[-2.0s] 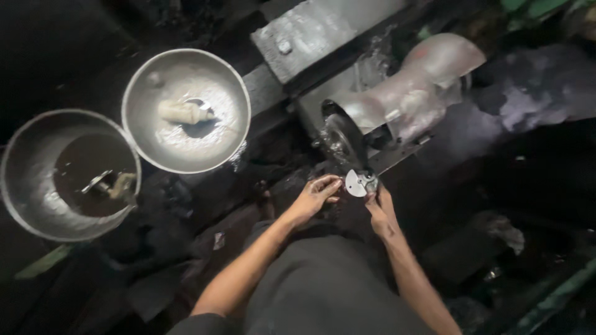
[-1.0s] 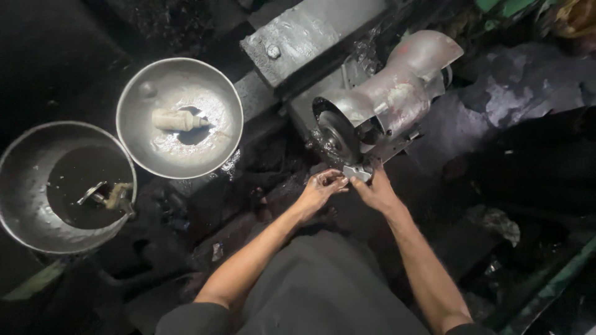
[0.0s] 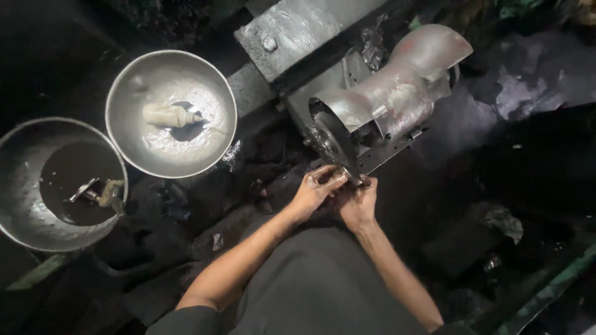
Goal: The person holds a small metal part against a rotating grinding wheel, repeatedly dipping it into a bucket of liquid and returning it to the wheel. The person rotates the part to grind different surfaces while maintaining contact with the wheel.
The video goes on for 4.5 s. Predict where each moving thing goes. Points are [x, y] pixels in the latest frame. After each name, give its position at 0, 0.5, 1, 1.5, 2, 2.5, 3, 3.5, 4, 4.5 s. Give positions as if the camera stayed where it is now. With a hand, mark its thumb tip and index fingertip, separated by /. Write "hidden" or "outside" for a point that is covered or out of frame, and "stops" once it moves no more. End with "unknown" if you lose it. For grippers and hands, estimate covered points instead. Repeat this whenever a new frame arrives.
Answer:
small round metal crank part: [350, 180] [353, 177] [355, 184] [351, 172] [347, 173] [346, 174] [341, 169] [359, 197] [345, 170] [349, 171]
left hand: [342, 178]/[345, 172] [342, 173]/[346, 170] [350, 197]/[347, 174] [340, 169]/[346, 170] [336, 177]/[341, 167] [333, 181]/[339, 170] [328, 175]/[334, 166] [335, 197]/[349, 175] [337, 179]/[337, 170] [341, 177]/[341, 163]
right hand: [365, 175]/[343, 172] [364, 172]/[343, 169] [367, 190]/[347, 182] [375, 170]/[343, 164] [363, 180]/[339, 172] [341, 183]/[342, 171] [338, 176]/[335, 171] [385, 192]/[350, 192] [363, 163]/[352, 173] [360, 157]/[359, 161]

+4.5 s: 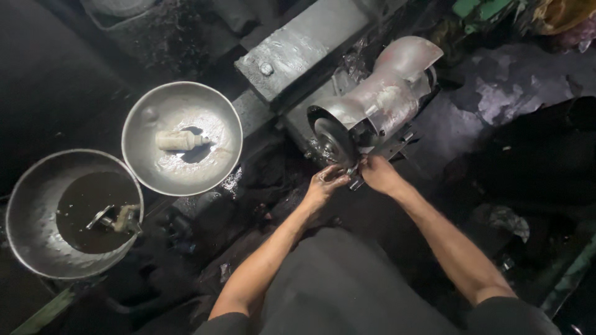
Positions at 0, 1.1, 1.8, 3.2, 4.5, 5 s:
small round metal crank part: [354, 173] [356, 172] [352, 174] [341, 170] [359, 168] [352, 170]
right hand: [362, 159]/[361, 164] [362, 157]/[361, 161] [362, 177]/[357, 185] [350, 173]/[346, 184] [365, 164]/[365, 174] [356, 163]/[354, 172]

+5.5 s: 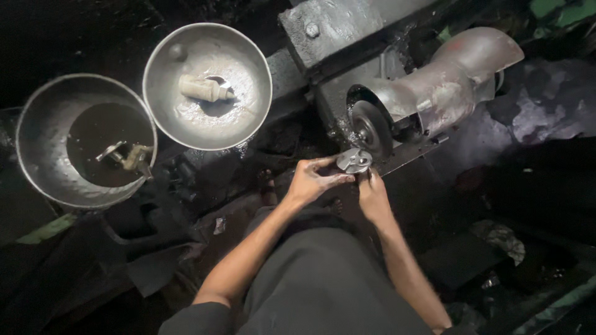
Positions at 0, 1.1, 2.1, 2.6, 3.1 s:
small round metal crank part: [354, 161] [366, 170] [366, 164] [358, 180] [379, 178]
left hand: [344, 176]/[340, 159] [351, 170]/[352, 173] [357, 177]/[357, 175] [352, 203]/[355, 174] [355, 180]/[359, 177]
right hand: [364, 169]/[357, 171] [374, 170]/[363, 176] [380, 170]/[369, 178] [364, 195]/[363, 179] [385, 188]/[377, 173]

